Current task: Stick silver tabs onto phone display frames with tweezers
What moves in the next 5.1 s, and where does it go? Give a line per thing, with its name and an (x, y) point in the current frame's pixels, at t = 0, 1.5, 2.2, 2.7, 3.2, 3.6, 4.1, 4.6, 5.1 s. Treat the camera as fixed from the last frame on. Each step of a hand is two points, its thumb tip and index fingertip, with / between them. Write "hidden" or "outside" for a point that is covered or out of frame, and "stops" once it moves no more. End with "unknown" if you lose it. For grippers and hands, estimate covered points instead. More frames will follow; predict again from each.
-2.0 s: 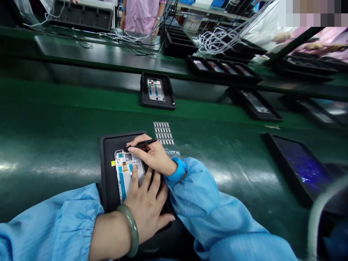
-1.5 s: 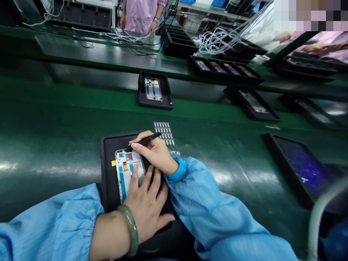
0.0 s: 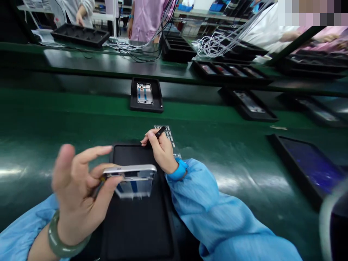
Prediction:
black tweezers: (159, 133) (155, 133) (138, 154) (145, 153) (166, 132) (185, 130) (200, 130) (200, 140) (181, 144)
phone display frame with blue strips: (132, 181) (122, 169) (134, 192) (138, 197) (138, 190) (49, 125) (45, 85) stops
black tray: (139, 207) (139, 207) (139, 207) (139, 207) (139, 198) (54, 128) (52, 89) stops
phone display frame with blue strips: (145, 94) (145, 94) (145, 94) (145, 94) (145, 94) (145, 94) (145, 94) (145, 94) (129, 145)
black tray: (146, 95) (146, 95) (146, 95) (146, 95) (146, 95) (146, 95) (146, 95) (146, 95) (130, 147)
left hand: (114, 177)/(84, 147) (109, 163)/(100, 150) (124, 159)/(121, 155) (118, 155)/(120, 148) (167, 195)/(158, 185) (73, 141)/(68, 136) (87, 112)/(82, 106) (116, 108)/(116, 106) (116, 186)/(119, 185)
right hand: (150, 133)/(147, 135) (145, 134)/(143, 137) (130, 158)/(128, 154) (134, 154)/(136, 157) (155, 128)/(156, 142) (171, 126)/(171, 140) (193, 123)/(184, 130) (190, 136)/(187, 138) (169, 143)/(172, 142)

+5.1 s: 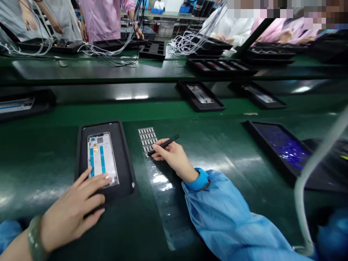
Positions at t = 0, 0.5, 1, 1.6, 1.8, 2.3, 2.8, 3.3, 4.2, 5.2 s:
black tweezers: (164, 145) (162, 145) (166, 140) (129, 144) (127, 152) (119, 164) (117, 165) (117, 165) (116, 168) (114, 161)
phone display frame with blue strips: (102, 159) (105, 191) (107, 208) stops
black tray: (104, 161) (110, 196) (113, 206) stops
small silver tab: hidden hidden (153, 149) (106, 154) (101, 164) (96, 173) (96, 171) (95, 172) (96, 171) hidden
left hand: (100, 204)/(104, 201) (151, 231)/(150, 201) (163, 210)/(160, 183) (94, 177)/(96, 159) (92, 181)/(94, 165) (92, 187)/(96, 180) (92, 186)/(96, 181) (92, 187)/(96, 179) (93, 186)/(101, 177) (94, 186)/(101, 174)
right hand: (152, 145)/(156, 144) (151, 146)/(154, 146) (159, 138)/(160, 140) (118, 145)/(128, 143) (111, 156)/(123, 153) (105, 167)/(116, 166) (105, 167)/(114, 167) (104, 167)/(114, 167) (105, 168)/(113, 168) (105, 167)/(104, 163)

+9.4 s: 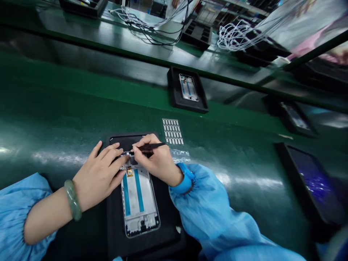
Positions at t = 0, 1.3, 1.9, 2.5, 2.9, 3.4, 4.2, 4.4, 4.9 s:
black tweezers: (148, 147) (149, 142) (146, 146) (145, 147) (146, 146) (143, 149) (235, 133) (229, 140) (220, 148)
phone display frame with blue strips: (139, 194) (139, 194) (139, 194) (139, 194) (139, 194) (139, 194) (146, 200) (141, 196) (116, 172)
black tray: (144, 193) (144, 193) (144, 193) (144, 193) (144, 193) (144, 193) (150, 203) (144, 197) (119, 175)
left hand: (124, 170)/(129, 157) (126, 173)/(129, 157) (126, 172)/(129, 157) (126, 172)/(129, 158) (126, 172)/(129, 158) (124, 171)/(129, 160) (171, 197)/(153, 184) (154, 182)/(145, 174) (138, 141)/(121, 136)
right hand: (136, 148)/(138, 147) (134, 146)/(138, 146) (135, 146)/(137, 146) (135, 148)/(135, 148) (134, 147)/(136, 147) (134, 150)/(134, 150) (207, 127)/(210, 127) (208, 135)/(210, 134) (208, 143)/(209, 143)

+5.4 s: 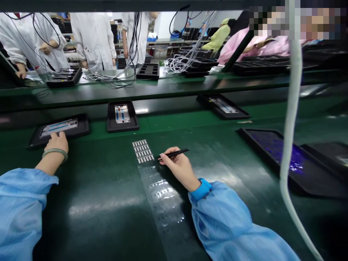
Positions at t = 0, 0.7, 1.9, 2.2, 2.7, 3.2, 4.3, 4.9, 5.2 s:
black tweezers: (172, 154) (171, 153) (166, 156) (157, 164) (163, 160) (166, 161) (166, 162) (164, 162) (161, 168)
phone display frame with blue strips: (59, 127) (65, 119) stops
black tray: (60, 130) (64, 120) stops
clear sheet of silver tabs: (142, 151) (142, 151) (142, 150) (142, 154) (148, 166) (149, 169) (147, 176) (148, 176) (149, 190)
left hand: (71, 141)/(66, 137) (113, 130)/(113, 129) (150, 174)/(144, 156) (146, 170)/(145, 161) (150, 166)/(149, 168) (151, 167)/(147, 165) (149, 164)/(147, 168) (149, 165)/(147, 167) (152, 177)/(153, 172)
right hand: (161, 154)/(165, 154) (160, 152)/(165, 152) (160, 156)/(156, 151) (154, 168)/(149, 160) (153, 163)/(155, 166) (153, 165)/(154, 166) (154, 162)/(159, 174) (152, 166)/(154, 172) (151, 174)/(155, 180)

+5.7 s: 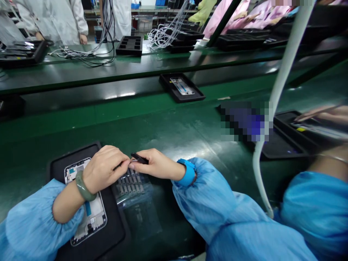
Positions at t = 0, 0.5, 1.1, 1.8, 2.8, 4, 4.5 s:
black tweezers: (139, 158) (139, 160) (137, 160) (140, 157) (137, 159) (147, 155) (147, 151)
clear sheet of silver tabs: (131, 181) (134, 185) (135, 193) (129, 185) (131, 189) (132, 180) (133, 174)
left hand: (128, 163)/(130, 163) (128, 164)/(129, 166) (129, 167)/(127, 170) (127, 165)/(129, 164) (125, 164)/(126, 166) (126, 156)/(129, 168) (126, 156)/(126, 164)
right hand: (131, 165)/(141, 169) (132, 168)/(141, 171) (131, 172)/(138, 176) (130, 166)/(137, 172) (126, 166)/(136, 173) (136, 165)/(138, 168) (136, 161)/(139, 164)

